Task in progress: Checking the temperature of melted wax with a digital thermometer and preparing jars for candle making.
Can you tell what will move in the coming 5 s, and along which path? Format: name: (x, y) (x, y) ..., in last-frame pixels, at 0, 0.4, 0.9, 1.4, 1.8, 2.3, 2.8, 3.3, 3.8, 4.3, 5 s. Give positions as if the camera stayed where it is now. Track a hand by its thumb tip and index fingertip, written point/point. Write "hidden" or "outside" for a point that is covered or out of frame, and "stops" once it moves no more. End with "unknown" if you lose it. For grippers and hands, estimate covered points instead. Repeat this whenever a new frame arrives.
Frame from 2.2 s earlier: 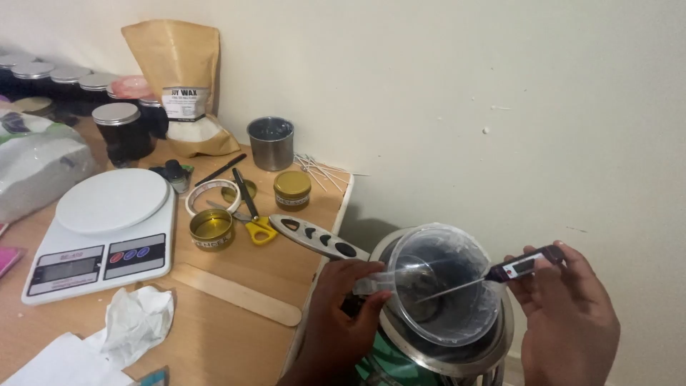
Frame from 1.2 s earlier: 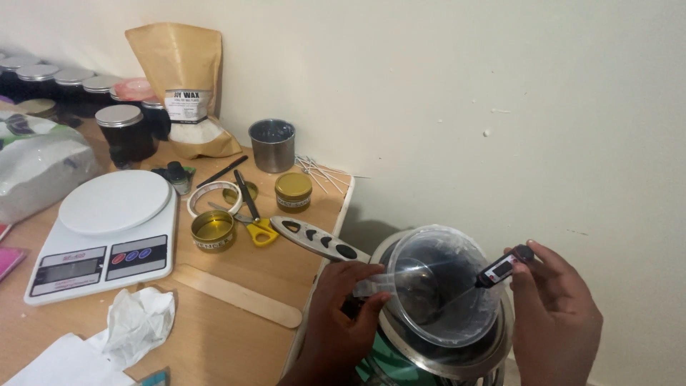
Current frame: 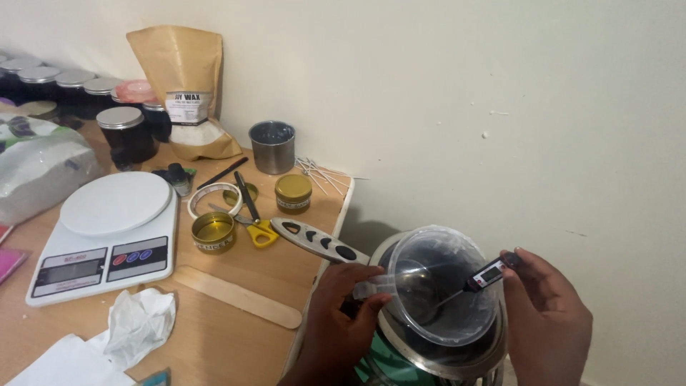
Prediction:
right hand: (507, 271)/(514, 254) (505, 271)/(513, 254) (505, 271)/(515, 253) (505, 273)/(516, 254) (504, 272)/(513, 256) (504, 273)/(514, 256) (504, 273)/(515, 257) (536, 328)/(538, 328) (474, 336)/(481, 332) (500, 323)/(495, 314) (581, 260)/(544, 249)

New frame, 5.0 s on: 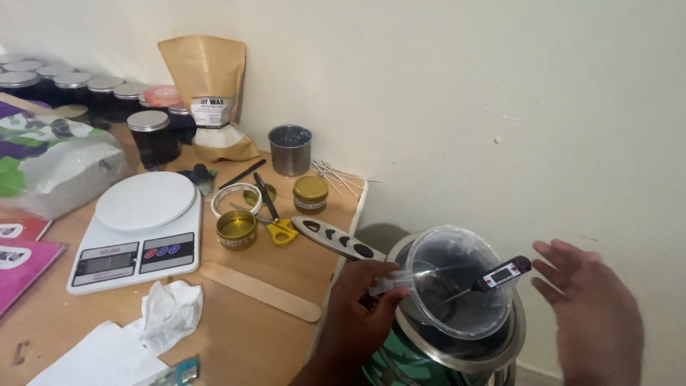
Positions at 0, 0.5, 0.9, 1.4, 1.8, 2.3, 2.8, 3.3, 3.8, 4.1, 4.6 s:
black digital probe thermometer: (487, 282) (483, 279) (486, 285) (493, 299) (488, 298) (485, 296) (483, 292) (487, 303) stops
right hand: (591, 259)/(554, 248) (534, 286)/(525, 268) (512, 298)/(512, 270) (517, 306)/(523, 275) (521, 309)/(523, 280) (514, 307)/(523, 283) (513, 303)/(523, 282) (524, 298)/(526, 285) (525, 296)/(532, 285) (531, 296)/(533, 281) (532, 298)/(532, 280)

